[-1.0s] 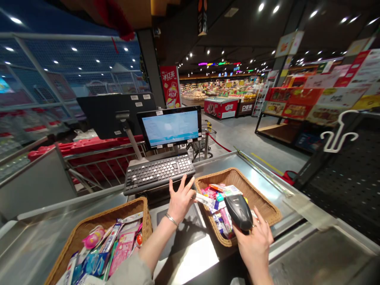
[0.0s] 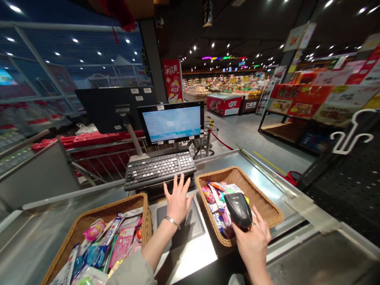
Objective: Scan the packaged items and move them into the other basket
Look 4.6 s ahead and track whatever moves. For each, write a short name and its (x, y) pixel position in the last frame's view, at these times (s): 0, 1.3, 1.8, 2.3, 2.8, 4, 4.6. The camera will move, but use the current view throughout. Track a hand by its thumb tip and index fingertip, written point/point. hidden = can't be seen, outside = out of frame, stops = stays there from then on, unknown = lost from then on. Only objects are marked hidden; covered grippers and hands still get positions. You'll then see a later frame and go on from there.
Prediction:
black handheld barcode scanner: hidden (166, 222) (161, 232) (163, 235) (162, 234) (161, 230) (160, 234)
pink tube-shaped candy package: hidden hidden hidden hidden (121, 236) (124, 227) (134, 217)
left hand: (191, 193)/(190, 179) (117, 247)/(112, 227) (131, 278)/(132, 253) (137, 279)/(135, 261) (125, 255)/(121, 244) (123, 235)/(121, 227) (132, 220)/(132, 215)

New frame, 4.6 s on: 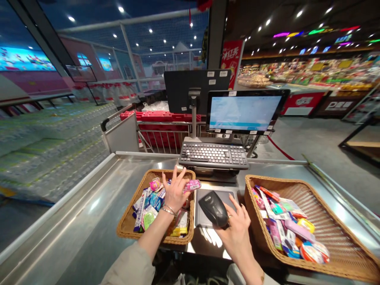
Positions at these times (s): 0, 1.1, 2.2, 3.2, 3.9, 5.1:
black handheld barcode scanner: (213, 209) (212, 208) (213, 214) (280, 216) (339, 230) (353, 235)
pink tube-shaped candy package: (191, 185) (192, 182) (192, 185) (239, 187) (270, 199) hidden
left hand: (189, 187)/(189, 183) (189, 185)/(190, 180) (188, 186)/(191, 182) (238, 189)/(243, 182) (276, 209)/(279, 200) (292, 215)/(295, 204)
right hand: (218, 220)/(215, 211) (216, 219)/(214, 210) (216, 227)/(216, 216) (277, 224)/(284, 215) (329, 237)/(335, 236) (343, 239)/(347, 240)

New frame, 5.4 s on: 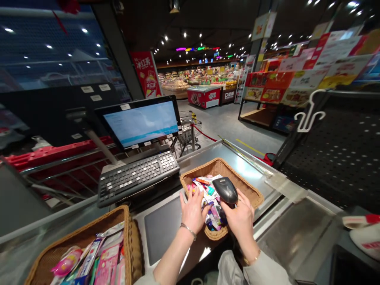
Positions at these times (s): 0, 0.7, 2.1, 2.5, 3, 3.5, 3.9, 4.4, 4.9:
black handheld barcode scanner: (226, 190) (171, 215) (147, 240) (149, 237) (150, 237) (152, 239) (159, 236) (152, 240) (150, 241)
white and blue stick pack: hidden hidden hidden hidden hidden (93, 275) (99, 272) (101, 247) (122, 225)
left hand: (209, 205)/(206, 192) (156, 241)/(148, 224) outside outside (90, 284)/(92, 276) (97, 284)/(98, 268) (98, 283)/(95, 273) (99, 253)/(93, 256) (120, 232)/(115, 237)
right hand: (222, 199)/(227, 193) (169, 229)/(174, 219) (145, 257)/(151, 246) (147, 254)/(154, 242) (148, 254)/(155, 242) (152, 254)/(156, 245) (160, 253)/(164, 239) (155, 254)/(154, 243) (159, 253)/(153, 245)

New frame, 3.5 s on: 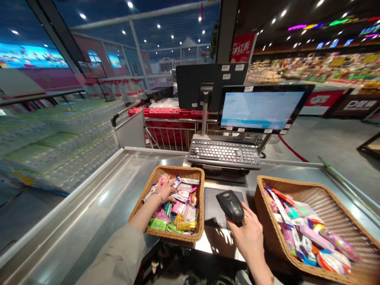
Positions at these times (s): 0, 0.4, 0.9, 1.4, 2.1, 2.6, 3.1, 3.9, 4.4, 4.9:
black handheld barcode scanner: (230, 206) (236, 208) (233, 207) (234, 206) (238, 205) (254, 206) (281, 210) (339, 229) (361, 237) (366, 238)
white and blue stick pack: (177, 196) (179, 196) (194, 183) (215, 179) (221, 178) (232, 179) (247, 184) (270, 208) (290, 221) (293, 241)
left hand: (176, 202)/(177, 194) (176, 202)/(175, 195) (190, 186)/(187, 185) (211, 183)/(208, 184) (218, 181)/(215, 182) (228, 180)/(226, 182) (245, 184)/(243, 185) (275, 205)/(279, 206) (296, 219)/(295, 222) (299, 227)/(301, 230)
right hand: (229, 216)/(231, 212) (236, 221)/(238, 214) (235, 219)/(234, 211) (241, 221)/(237, 211) (245, 221)/(240, 211) (258, 220)/(256, 208) (279, 220)/(283, 211) (331, 236)/(337, 232) (354, 244)/(357, 243) (358, 244)/(362, 243)

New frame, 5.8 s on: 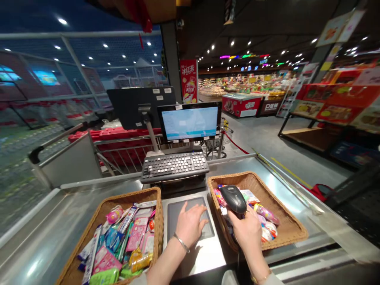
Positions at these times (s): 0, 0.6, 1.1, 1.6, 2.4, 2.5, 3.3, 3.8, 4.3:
black handheld barcode scanner: (233, 199) (187, 208) (176, 213) (176, 215) (179, 213) (178, 213) (176, 220) stops
flat pink packet: (137, 233) (137, 233) (137, 233) (136, 241) (139, 224) (137, 223) (146, 212) (150, 210) (151, 209)
left hand: (206, 221)/(208, 211) (148, 223)/(150, 214) (127, 243)/(140, 223) (139, 230)/(144, 232) (133, 234)/(136, 217) (133, 233)/(135, 216) (144, 219)/(141, 206) (147, 217)/(145, 205) (147, 215)/(146, 203)
right hand: (229, 208)/(234, 204) (185, 219)/(189, 214) (174, 224)/(178, 220) (173, 226)/(179, 223) (177, 223)/(182, 220) (176, 224)/(181, 220) (178, 233)/(177, 226) stops

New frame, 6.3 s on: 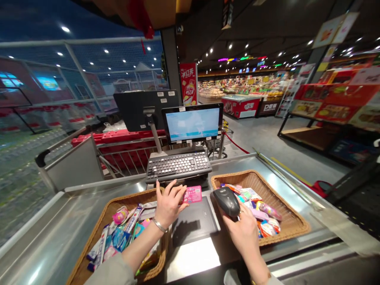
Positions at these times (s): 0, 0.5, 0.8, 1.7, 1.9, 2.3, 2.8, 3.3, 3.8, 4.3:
black handheld barcode scanner: (227, 202) (257, 201) (269, 200) (268, 196) (261, 196) (242, 192) (213, 196) (197, 200) (192, 197) (193, 194)
flat pink packet: (191, 195) (218, 202) (235, 210) (243, 226) stops
left hand: (186, 200)/(187, 188) (213, 207)/(215, 192) (231, 214)/(234, 198) (241, 221)/(245, 206) (237, 220)/(239, 203) (216, 219)/(219, 205) (189, 225)/(189, 212) (146, 223)/(146, 216) (144, 214)/(145, 209) (144, 217)/(145, 217)
right hand: (225, 211)/(227, 204) (252, 209)/(257, 205) (264, 207)/(268, 206) (265, 203)/(267, 203) (258, 202)/(260, 203) (238, 199)/(242, 203) (212, 205)/(215, 206) (194, 208)/(199, 209) (188, 205)/(195, 205) (189, 202)/(196, 203)

